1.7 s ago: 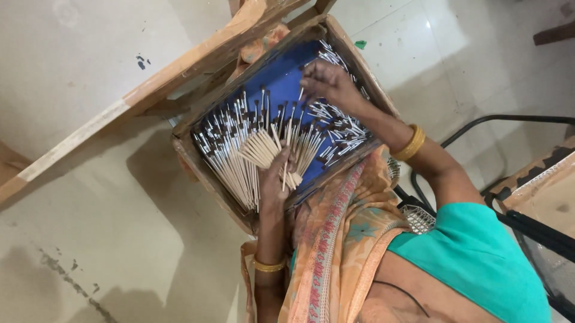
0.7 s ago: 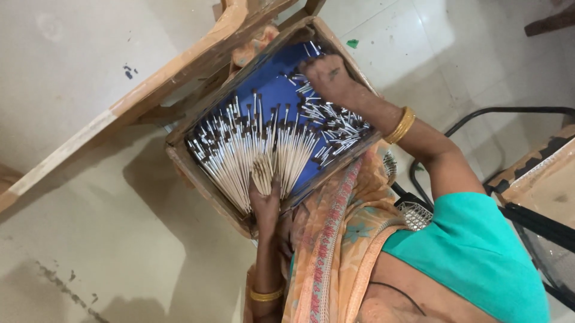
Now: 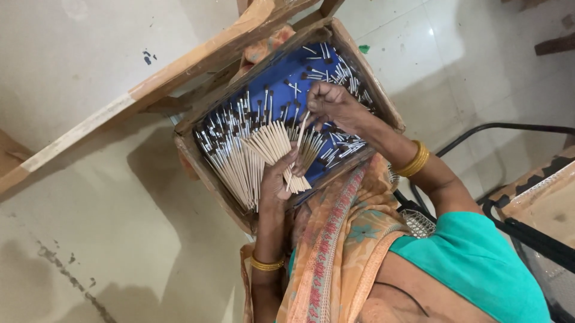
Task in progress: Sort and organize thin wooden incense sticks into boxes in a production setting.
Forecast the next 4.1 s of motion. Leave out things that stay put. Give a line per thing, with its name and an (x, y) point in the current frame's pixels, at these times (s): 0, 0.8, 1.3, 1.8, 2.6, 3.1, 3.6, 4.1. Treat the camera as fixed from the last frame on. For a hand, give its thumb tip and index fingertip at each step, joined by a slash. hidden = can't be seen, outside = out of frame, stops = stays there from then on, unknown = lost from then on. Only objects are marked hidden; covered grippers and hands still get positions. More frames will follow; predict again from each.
bundle of wooden sticks: (277, 154) (266, 167) (274, 166) (259, 174) (268, 178) (268, 160) (278, 162) (261, 174)
left hand: (294, 153)/(297, 145) (278, 169)/(265, 161) (291, 160)/(291, 155) (273, 174)/(253, 168) (281, 180)/(277, 175) (286, 156)/(282, 146) (295, 161)/(294, 156) (275, 177)/(273, 172)
right hand: (311, 103)/(310, 105) (296, 96)/(295, 93) (299, 124)/(300, 126) (286, 100)/(285, 94) (315, 89)/(312, 83) (307, 85)/(307, 80) (306, 120)/(308, 121) (308, 89)/(301, 79)

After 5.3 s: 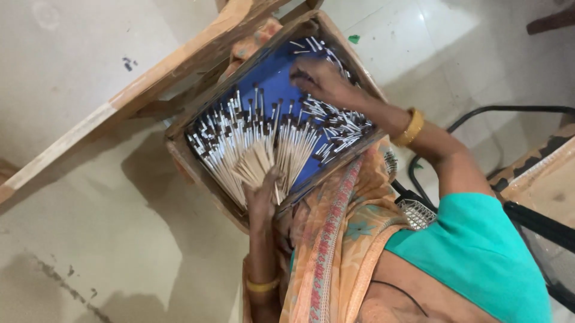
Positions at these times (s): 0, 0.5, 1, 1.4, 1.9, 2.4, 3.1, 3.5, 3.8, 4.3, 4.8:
bundle of wooden sticks: (258, 167) (263, 168) (272, 180) (255, 168) (261, 167) (266, 180) (266, 164) (270, 167) (282, 167) (246, 176) (260, 168)
brush tip with metal ferrule: hidden hidden hidden (290, 105) (291, 123) hidden hidden hidden hidden hidden hidden
left hand: (273, 168)/(269, 163) (282, 165)/(283, 157) (283, 179)/(278, 175) (272, 168)/(251, 169) (278, 165)/(278, 159) (279, 179)/(274, 173) (285, 163)/(287, 158) (289, 167)/(289, 159) (284, 165)/(278, 158) (260, 173)/(260, 170) (275, 166)/(276, 157)
right hand: (300, 81)/(298, 75) (296, 112)/(294, 114) (297, 101)/(299, 91) (291, 95)/(292, 93) (291, 118)/(291, 121) (310, 71)/(304, 58) (292, 114)/(290, 115) (295, 128)/(295, 129) (289, 126)/(291, 128) (288, 71)/(286, 66) (287, 119)/(287, 122)

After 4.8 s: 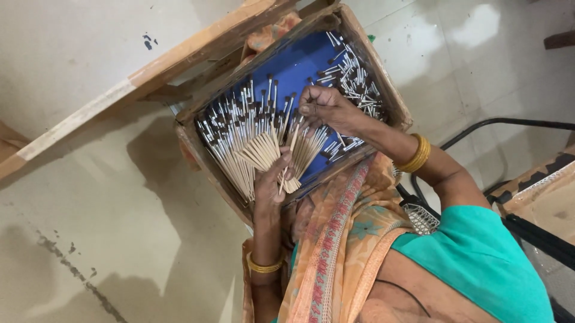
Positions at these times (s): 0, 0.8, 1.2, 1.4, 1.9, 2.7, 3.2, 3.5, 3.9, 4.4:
bundle of wooden sticks: (270, 158) (300, 156) (287, 162) (271, 160) (271, 150) (277, 158) (305, 169) (269, 170) (272, 156) (301, 161)
left hand: (286, 157)/(287, 148) (301, 159)/(299, 145) (290, 171)/(288, 163) (287, 161)/(274, 152) (289, 147)/(292, 140) (294, 153)/(297, 146) (299, 162)/(297, 153) (282, 175)/(279, 163) (288, 154)/(288, 147) (298, 160)/(297, 151)
right hand: (303, 109)/(302, 112) (316, 124)/(318, 122) (339, 82)/(330, 67) (334, 72)/(330, 59) (311, 91)/(308, 95) (317, 102)/(315, 104) (316, 115)/(315, 119) (333, 80)/(327, 70) (311, 94)/(308, 95) (307, 116)/(306, 117)

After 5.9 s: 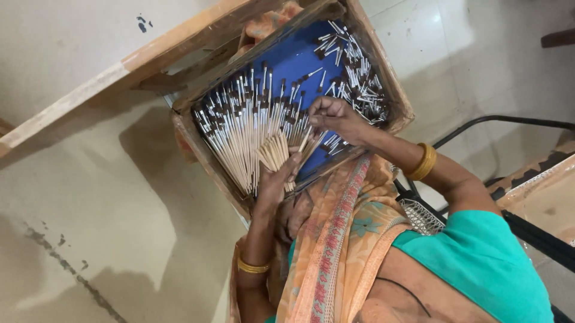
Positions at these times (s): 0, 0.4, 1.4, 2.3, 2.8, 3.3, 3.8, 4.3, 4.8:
bundle of wooden sticks: (278, 157) (266, 167) (282, 151) (297, 157) (268, 147) (279, 150) (268, 150) (276, 148) (263, 161)
left hand: (298, 155)/(296, 153) (273, 171)/(269, 158) (283, 165)/(273, 146) (296, 155)/(294, 146) (283, 147)/(282, 139) (300, 148)/(299, 144) (274, 155)/(271, 140) (294, 145)/(299, 137) (278, 163)/(279, 161)
right hand: (311, 119)/(312, 119) (311, 96)/(297, 90) (317, 86)/(312, 74) (308, 113)/(307, 113) (306, 77)/(305, 72) (309, 109)/(308, 109) (323, 78)/(316, 68) (308, 104)/(309, 104) (337, 52)/(330, 42)

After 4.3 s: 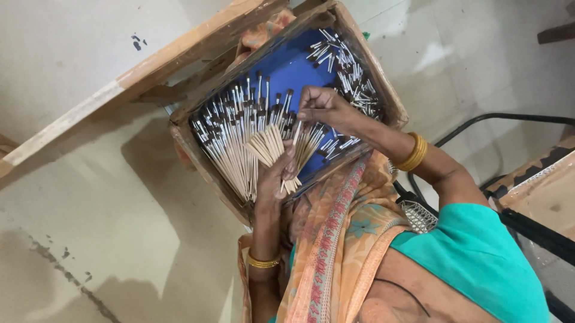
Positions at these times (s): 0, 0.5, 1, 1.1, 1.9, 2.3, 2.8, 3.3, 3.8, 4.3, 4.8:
bundle of wooden sticks: (273, 155) (261, 168) (267, 150) (269, 152) (260, 155) (269, 152) (275, 163) (268, 153) (269, 149) (278, 160) (263, 153)
left hand: (291, 152)/(295, 144) (276, 169)/(277, 167) (286, 150)/(288, 136) (288, 150)/(291, 139) (277, 150)/(270, 137) (287, 149)/(292, 138) (283, 167)/(281, 155) (285, 148)/(284, 149) (285, 148)/(290, 139) (280, 164)/(280, 154) (282, 146)/(276, 136)
right hand: (302, 112)/(303, 112) (329, 60)/(322, 50) (306, 91)/(304, 94) (306, 96)/(305, 98) (308, 53)/(304, 45) (303, 99)/(300, 102) (321, 55)/(313, 47) (323, 48)/(318, 37) (304, 99)/(302, 102) (326, 59)/(321, 52) (309, 54)/(310, 49)

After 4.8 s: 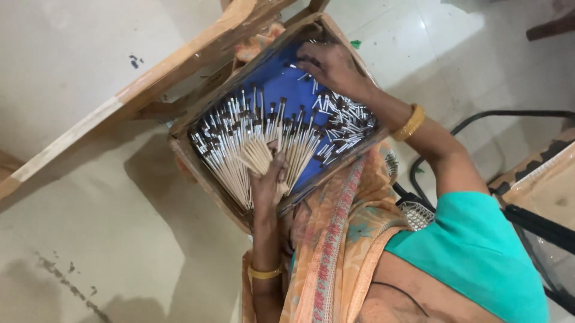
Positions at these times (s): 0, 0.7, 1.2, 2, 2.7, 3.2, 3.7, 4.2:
bundle of wooden sticks: (261, 161) (298, 161) (261, 167) (271, 168) (265, 160) (260, 175) (263, 165) (285, 168)
left hand: (278, 154)/(272, 145) (293, 157)/(292, 145) (273, 168)/(274, 161) (276, 170)/(272, 161) (285, 158)/(288, 149) (272, 177)/(270, 167) (279, 164)/(282, 153) (282, 170)/(283, 163)
right hand: (299, 65)/(299, 60) (299, 115)/(301, 117) (293, 77)/(290, 73) (300, 90)/(296, 80) (291, 120)/(291, 121) (301, 73)/(299, 64) (289, 112)/(290, 113) (291, 114)/(294, 114)

